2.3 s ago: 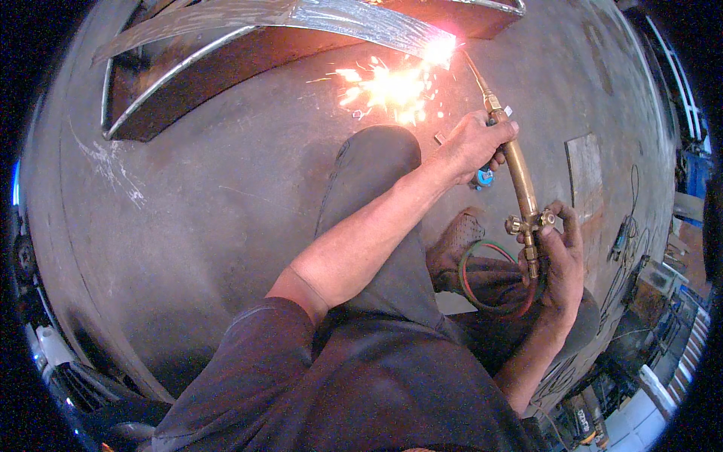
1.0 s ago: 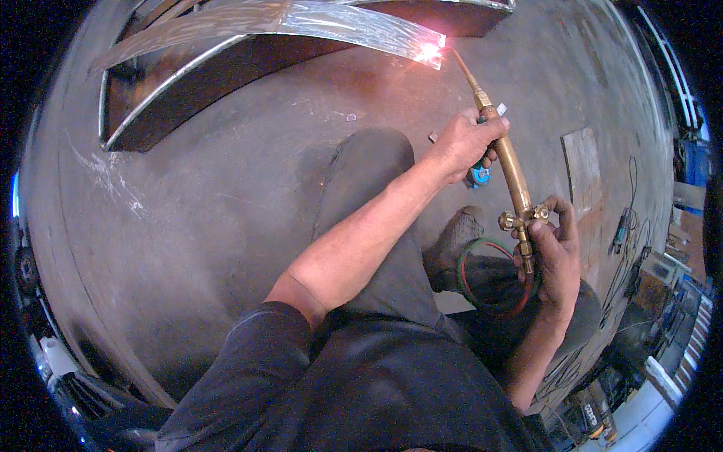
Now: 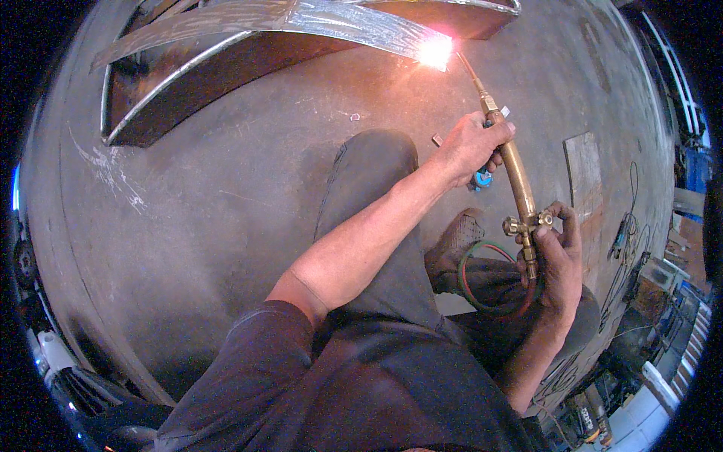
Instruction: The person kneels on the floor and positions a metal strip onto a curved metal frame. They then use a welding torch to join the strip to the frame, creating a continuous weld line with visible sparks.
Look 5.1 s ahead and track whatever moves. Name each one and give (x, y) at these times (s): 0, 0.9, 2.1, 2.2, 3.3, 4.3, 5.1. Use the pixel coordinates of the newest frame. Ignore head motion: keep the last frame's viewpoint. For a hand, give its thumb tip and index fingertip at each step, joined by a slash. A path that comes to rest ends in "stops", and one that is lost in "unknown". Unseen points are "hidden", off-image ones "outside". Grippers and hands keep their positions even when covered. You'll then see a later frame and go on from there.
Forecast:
left hand: (512, 127)/(506, 137) (511, 125)/(507, 135) (510, 129)/(502, 137) (510, 129)/(502, 138) (537, 134)/(525, 138) (519, 150)/(506, 155) (519, 148)/(507, 155)
right hand: (539, 226)/(548, 209) (544, 225)/(548, 206) (534, 227)/(544, 215) (534, 227)/(544, 217) (531, 232)/(541, 224) (513, 246)/(522, 235) (515, 243)/(527, 233)

